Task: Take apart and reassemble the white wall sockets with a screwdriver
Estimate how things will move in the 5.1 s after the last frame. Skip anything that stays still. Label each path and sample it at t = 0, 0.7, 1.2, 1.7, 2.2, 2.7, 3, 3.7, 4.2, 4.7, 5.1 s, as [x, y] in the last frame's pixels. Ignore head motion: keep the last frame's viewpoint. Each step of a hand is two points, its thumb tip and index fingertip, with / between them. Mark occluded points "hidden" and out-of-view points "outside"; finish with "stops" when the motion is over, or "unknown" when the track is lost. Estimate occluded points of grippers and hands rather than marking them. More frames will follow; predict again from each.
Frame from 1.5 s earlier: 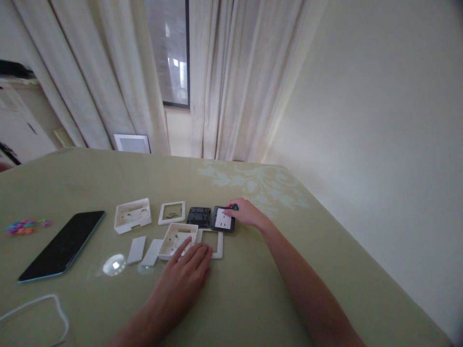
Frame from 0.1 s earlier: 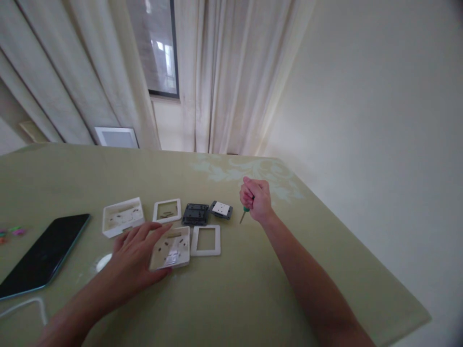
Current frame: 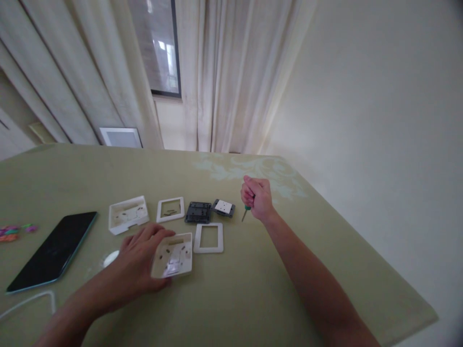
green and black screwdriver: [247, 208] hidden hidden hidden hidden [238, 230] [242, 223] [253, 204] [252, 248] hidden hidden
socket module with white face: [224, 207] [223, 206] [221, 256] [221, 262] [222, 262] [223, 264] [220, 267] [180, 228] [177, 225] stops
dark gray switch module: [198, 212] [198, 212] [198, 212] [198, 212] [198, 212] [198, 212] [195, 210] [230, 204] [213, 245] [219, 263] [219, 267]
white square back box: [173, 255] [220, 272] [212, 277] [218, 266] [223, 262] [235, 258] [229, 260] [229, 260] [229, 260] [220, 282] [219, 286]
left hand: [163, 270]/[175, 236] [214, 292]/[221, 248] [211, 287]/[211, 234] [208, 281]/[213, 242] [209, 283]/[215, 246] [211, 284]/[217, 248] [211, 292]/[219, 247] [182, 237]/[174, 213] [210, 266]/[195, 225] [211, 286]/[212, 242] [207, 291]/[214, 247]
right hand: [244, 175]/[253, 195] [216, 219]/[223, 208] [222, 281]/[215, 236] [230, 286]/[224, 248] [235, 285]/[229, 249] [220, 240]/[224, 224] [196, 218]/[201, 206] [231, 205]/[229, 200] [220, 236]/[209, 239] [230, 284]/[223, 249] [226, 287]/[227, 255]

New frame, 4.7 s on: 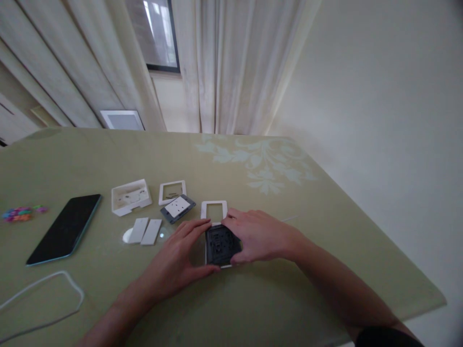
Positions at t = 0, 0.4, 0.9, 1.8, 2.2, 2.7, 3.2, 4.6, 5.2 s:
socket module with white face: [177, 207] [177, 207] [177, 207] [180, 206] [156, 194] [129, 194] [131, 193] [140, 209] [163, 197]
white square back box: [221, 264] [219, 267] [215, 269] hidden hidden [207, 299] stops
white notched back box: [131, 197] [131, 197] [131, 197] [131, 197] [131, 197] [131, 197] [131, 197] [142, 222] [136, 218]
left hand: [213, 264]/[214, 225] [209, 269]/[216, 229] [208, 268]/[214, 230] [187, 214]/[175, 208] [164, 204]/[151, 190] [135, 204]/[132, 186] [137, 203]/[137, 186] [145, 222]/[149, 198] [170, 212]/[169, 184]
right hand: [231, 264]/[225, 231] [228, 267]/[229, 237] [225, 270]/[228, 239] [224, 271]/[227, 240] [224, 273]/[226, 239] [224, 276]/[225, 239] [222, 273]/[226, 239] [224, 269]/[225, 238] [225, 274]/[220, 230]

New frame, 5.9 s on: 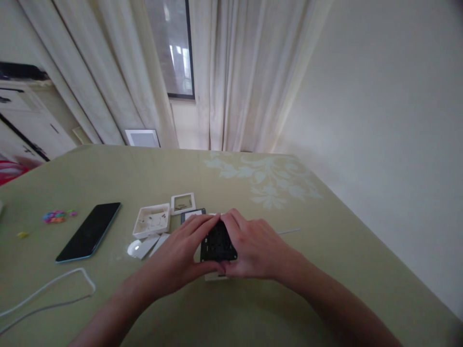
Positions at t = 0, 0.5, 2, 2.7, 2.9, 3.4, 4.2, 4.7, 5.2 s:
green and black screwdriver: hidden hidden hidden hidden hidden hidden [268, 215] [280, 198] [271, 201]
socket module with white face: [192, 215] [192, 215] [219, 259] [224, 258] stops
dark gray switch module: [218, 242] [165, 218] [149, 213] stops
white square back box: [216, 275] [216, 275] hidden [219, 264] [219, 263] [220, 267] [226, 274] stops
left hand: [217, 263]/[221, 217] [169, 230]/[170, 204] [203, 268]/[211, 227] [211, 279]/[222, 238] [209, 280]/[220, 236] [210, 283]/[218, 239] [194, 214]/[196, 212] [182, 199]/[182, 201] [207, 243]/[213, 245]
right hand: [214, 267]/[221, 223] [210, 253]/[212, 222] [218, 284]/[217, 242] [237, 280]/[234, 248] [237, 279]/[232, 247] [235, 280]/[232, 248] [240, 221]/[244, 205] [248, 194]/[253, 191] [241, 195]/[245, 198]

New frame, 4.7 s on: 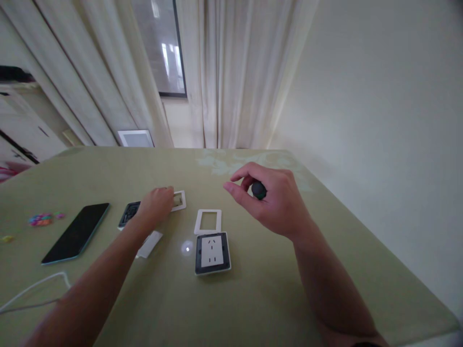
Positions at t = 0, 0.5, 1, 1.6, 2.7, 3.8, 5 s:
green and black screwdriver: [258, 190] [249, 193] [237, 200] [236, 203] [231, 206] [209, 219] [204, 220]
small metal screw: hidden [201, 242] [201, 250] [200, 253] hidden hidden hidden
left hand: [172, 197]/[173, 200] [194, 239]/[201, 241] [199, 246]/[202, 251] [201, 252]/[202, 255] [200, 253]/[201, 254] [200, 256]/[202, 258] [204, 265]/[206, 244]
right hand: [225, 187]/[232, 185] [219, 188]/[225, 191] [208, 198]/[214, 200] [206, 201]/[212, 203] [201, 204]/[208, 207] [228, 184]/[236, 217] [195, 210]/[207, 230]

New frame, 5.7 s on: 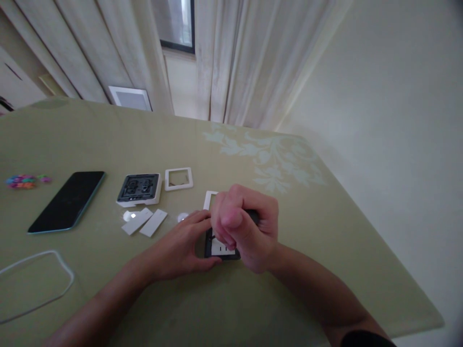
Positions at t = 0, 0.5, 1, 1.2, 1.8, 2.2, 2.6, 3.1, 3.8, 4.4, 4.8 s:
green and black screwdriver: [242, 221] [210, 217] [217, 222] [219, 223] [216, 230] [223, 229] [216, 231] [216, 231] [228, 226] [228, 223] [231, 216]
right hand: [221, 218]/[228, 234] [207, 234]/[183, 232] [218, 235]/[191, 209] [218, 237]/[198, 208] [216, 243]/[193, 216] [220, 245]/[205, 212] [220, 235]/[196, 212] [222, 241]/[199, 213] [223, 238]/[210, 211] [219, 235]/[206, 203] [224, 214]/[215, 195]

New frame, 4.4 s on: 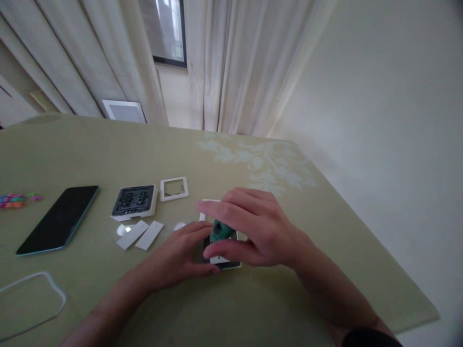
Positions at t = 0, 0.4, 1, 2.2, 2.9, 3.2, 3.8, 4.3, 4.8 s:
green and black screwdriver: [221, 230] [225, 223] [232, 214] [223, 233] [215, 234] [217, 223] [218, 233] [218, 233] [222, 221]
left hand: [216, 266]/[223, 238] [213, 274]/[224, 231] [214, 263]/[223, 227] [218, 267]/[225, 236] [219, 265]/[226, 237] [219, 267]/[225, 237] [218, 264]/[223, 242] [218, 266]/[226, 234] [219, 267]/[224, 235]
right hand: [214, 243]/[200, 212] [218, 221]/[209, 204] [227, 213]/[216, 194] [218, 245]/[204, 220] [220, 241]/[198, 216] [216, 236]/[192, 203] [211, 243]/[194, 215] [216, 238]/[195, 208] [217, 229]/[195, 194]

